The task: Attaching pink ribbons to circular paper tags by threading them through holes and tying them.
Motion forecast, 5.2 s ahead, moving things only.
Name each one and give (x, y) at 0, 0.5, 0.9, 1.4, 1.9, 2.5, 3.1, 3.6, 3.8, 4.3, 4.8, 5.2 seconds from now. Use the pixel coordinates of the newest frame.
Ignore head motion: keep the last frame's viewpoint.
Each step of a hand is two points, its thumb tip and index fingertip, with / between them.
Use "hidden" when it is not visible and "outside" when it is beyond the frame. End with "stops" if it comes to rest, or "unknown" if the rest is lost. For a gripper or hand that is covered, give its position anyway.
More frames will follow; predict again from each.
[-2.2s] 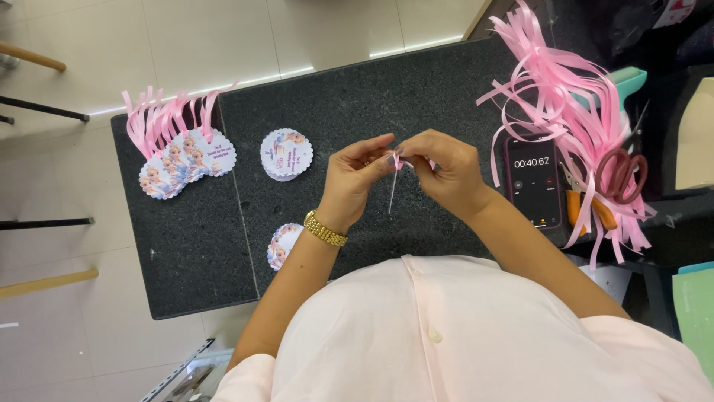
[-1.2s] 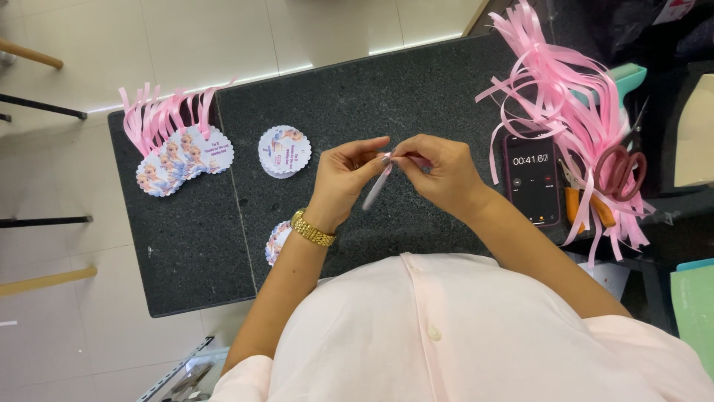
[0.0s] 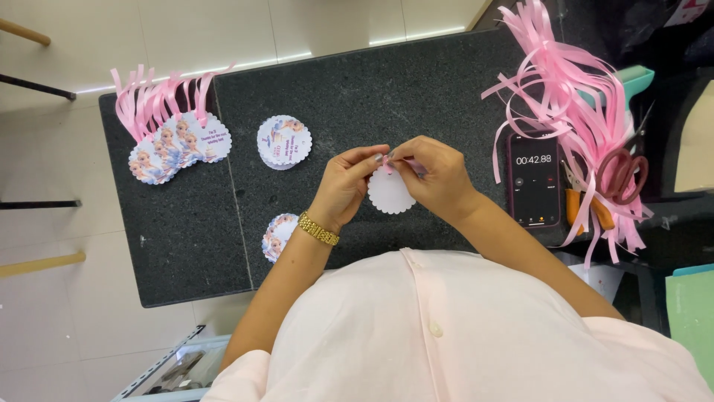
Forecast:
round scalloped paper tag: (390, 191) (384, 181) (393, 188) (399, 191) (405, 199) (400, 198) (400, 200) (393, 202) (389, 204) (367, 199) (371, 197) (374, 197)
pink satin ribbon: (387, 162) (402, 160) (412, 146) (415, 146) (408, 149) (404, 153) (408, 153) (404, 154) (402, 156) stops
left hand: (384, 161)/(386, 147) (386, 162)/(385, 146) (397, 165)/(396, 149) (401, 170)/(397, 140) (395, 173)/(394, 151) (393, 171)/(392, 151) (395, 170)/(392, 152) (389, 170)/(389, 154) (391, 170)/(391, 155) (381, 169)/(381, 156) (382, 173)/(372, 163) (385, 175)/(364, 171)
right hand: (396, 157)/(392, 160) (408, 160)/(405, 160) (405, 156)/(398, 151) (396, 165)/(398, 143) (394, 170)/(399, 127) (395, 169)/(398, 134) (394, 170)/(403, 138) (394, 172)/(401, 145) (392, 175)/(399, 149) (392, 179)/(395, 158) stops

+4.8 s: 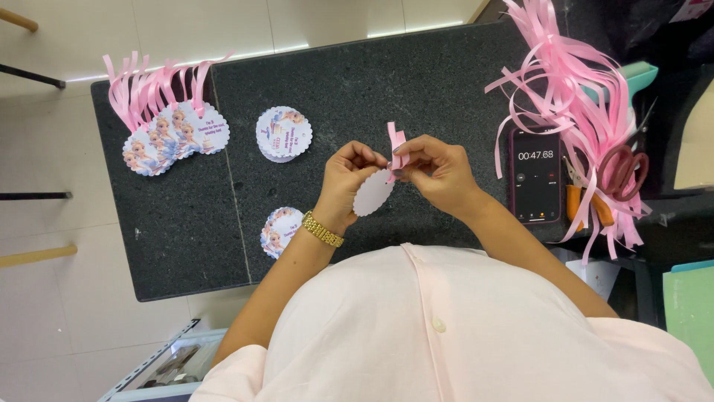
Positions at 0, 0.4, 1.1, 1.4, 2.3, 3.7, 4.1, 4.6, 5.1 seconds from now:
round scalloped paper tag: (373, 192) (375, 192) (399, 210) (410, 195) (395, 185) stops
pink satin ribbon: (397, 153) (400, 151) (385, 161) (385, 153) (379, 152) (372, 154) (388, 157) (390, 153) (381, 147)
left hand: (383, 168)/(373, 158) (387, 170)/(366, 166) (393, 186)/(362, 172) (389, 179)/(360, 164) (388, 167)/(385, 172) (338, 122)/(341, 117) (384, 170)/(363, 143) (390, 166)/(376, 151) (387, 166)/(379, 148)
right hand: (394, 170)/(395, 155) (394, 172)/(396, 152) (395, 178)/(408, 149) (395, 165)/(418, 160) (405, 168)/(401, 172) (401, 169)/(398, 155) (402, 163)/(405, 149) (398, 169)/(402, 160) (392, 171)/(387, 168)

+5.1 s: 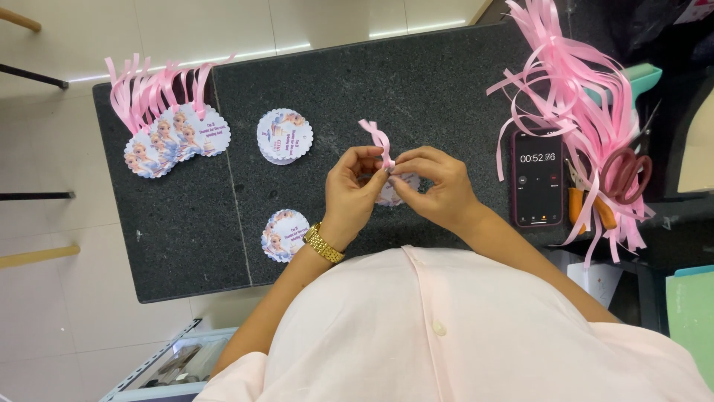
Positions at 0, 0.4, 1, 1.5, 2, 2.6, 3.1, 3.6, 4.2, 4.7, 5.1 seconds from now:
round scalloped paper tag: (395, 188) (395, 191) (390, 191) (391, 190) (393, 199) (389, 197) (389, 198) (389, 204) (390, 213) (377, 185) (377, 182)
pink satin ribbon: (384, 150) (389, 149) (391, 146) (397, 149) (396, 152) (390, 152) (390, 148) (402, 157) (395, 185) (396, 160) (401, 159)
left hand: (390, 169)/(382, 151) (395, 171)/(387, 151) (390, 169)/(383, 145) (390, 170)/(385, 148) (391, 170)/(384, 155) (388, 172)/(385, 155) (387, 168)/(384, 155) (388, 173)/(386, 160) (401, 197)/(394, 168) (388, 179)/(387, 159) (386, 176)/(390, 172)
right hand: (395, 174)/(389, 171) (400, 169)/(400, 161) (400, 167)/(395, 166) (398, 167)/(399, 167) (397, 173)/(395, 175) (396, 170)/(397, 171) (394, 170)/(394, 177) (400, 174)/(391, 173) (399, 181)/(404, 182) (391, 178)/(397, 178) (394, 172)/(391, 179)

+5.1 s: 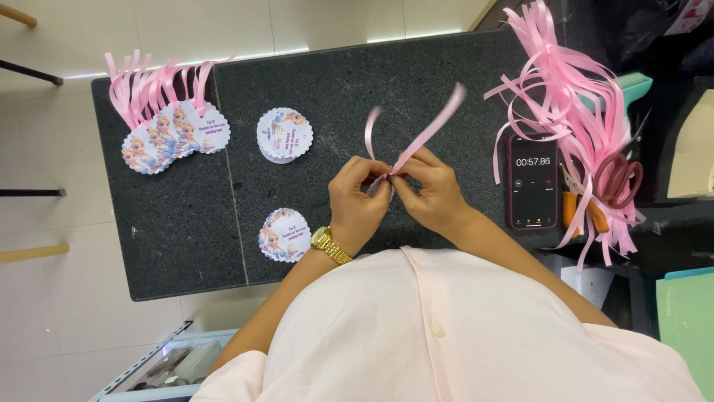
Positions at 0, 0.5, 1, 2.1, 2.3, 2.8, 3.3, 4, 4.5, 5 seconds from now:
round scalloped paper tag: (377, 182) (373, 166) (374, 165) (367, 173) (369, 173) (376, 182) (388, 199) (386, 191) (381, 176) (376, 159)
pink satin ribbon: (402, 160) (398, 174) (384, 174) (398, 171) (407, 154) (395, 159) (410, 168) (409, 176) (410, 162) (411, 169)
left hand: (386, 176)/(391, 172) (383, 172)/(390, 174) (387, 174)/(393, 173) (377, 169)/(370, 158) (371, 162)/(361, 158) (389, 162)/(383, 152) (390, 169)/(392, 169) (384, 157)/(383, 150) (385, 171)/(383, 166) (378, 159)/(383, 160)
right hand: (394, 173)/(391, 180) (445, 138)/(452, 121) (393, 179)/(394, 171) (413, 160)/(411, 164) (467, 123)/(469, 117) (395, 165)/(385, 148) (400, 168)/(395, 165) (399, 172)/(394, 173) (403, 159)/(406, 156) (401, 174)/(406, 173)

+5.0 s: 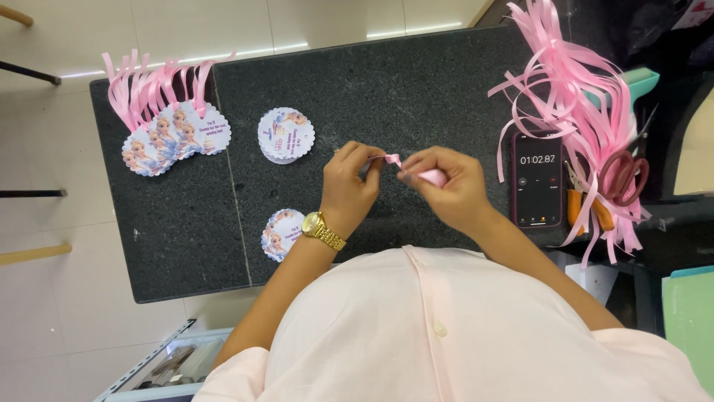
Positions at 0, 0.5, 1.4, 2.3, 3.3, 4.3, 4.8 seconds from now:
round scalloped paper tag: (377, 160) (380, 155) (388, 161) (373, 158) (393, 171) (385, 176) (385, 185)
pink satin ribbon: (413, 170) (393, 184) (395, 169) (402, 160) (414, 138) (382, 129) (396, 130)
left hand: (379, 160)/(384, 161) (396, 170)/(394, 172) (392, 162)/(390, 172) (377, 152)/(378, 158) (394, 161)/(383, 158) (391, 161)/(388, 148) (396, 167)/(394, 155)
right hand: (402, 175)/(408, 174) (405, 171)/(407, 165) (405, 152)/(402, 156) (415, 165)/(405, 173) (422, 122)/(411, 130) (391, 159)/(391, 153) (392, 151)/(394, 146)

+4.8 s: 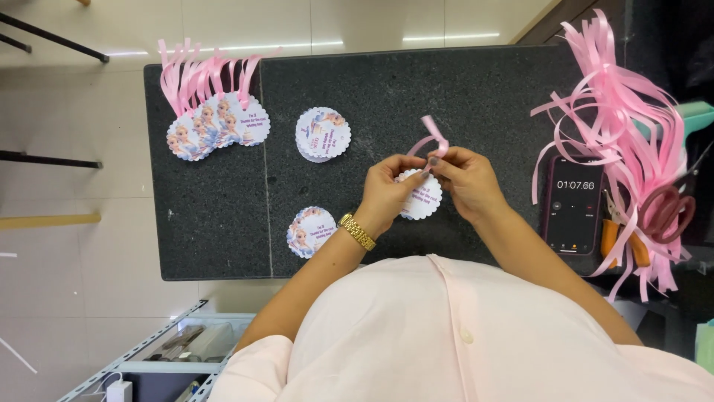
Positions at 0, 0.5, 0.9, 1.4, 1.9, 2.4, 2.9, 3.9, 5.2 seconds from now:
round scalloped paper tag: (418, 194) (422, 200) (266, 146) (232, 159) stops
pink satin ribbon: (436, 141) (445, 146) (249, 113) (231, 123) stops
pink satin ribbon: hidden hidden hidden (585, 115) (581, 79) (506, 61) (482, 59) (434, 83) (443, 149)
left hand: (429, 177)/(428, 165) (428, 184)/(428, 174) (258, 125)/(256, 122) (262, 120)/(242, 108) (518, 111)/(554, 53) (510, 65)/(517, 58) (477, 53)/(482, 53) (442, 85)/(451, 72) (412, 152)/(411, 141)
right hand: (426, 160)/(429, 155) (429, 155)/(431, 150) (483, 123)/(484, 109) (581, 124)/(575, 127) (592, 108)/(580, 100) (504, 132)/(498, 129) (470, 123)/(460, 126) (439, 137)/(440, 141) (453, 123)/(450, 123)

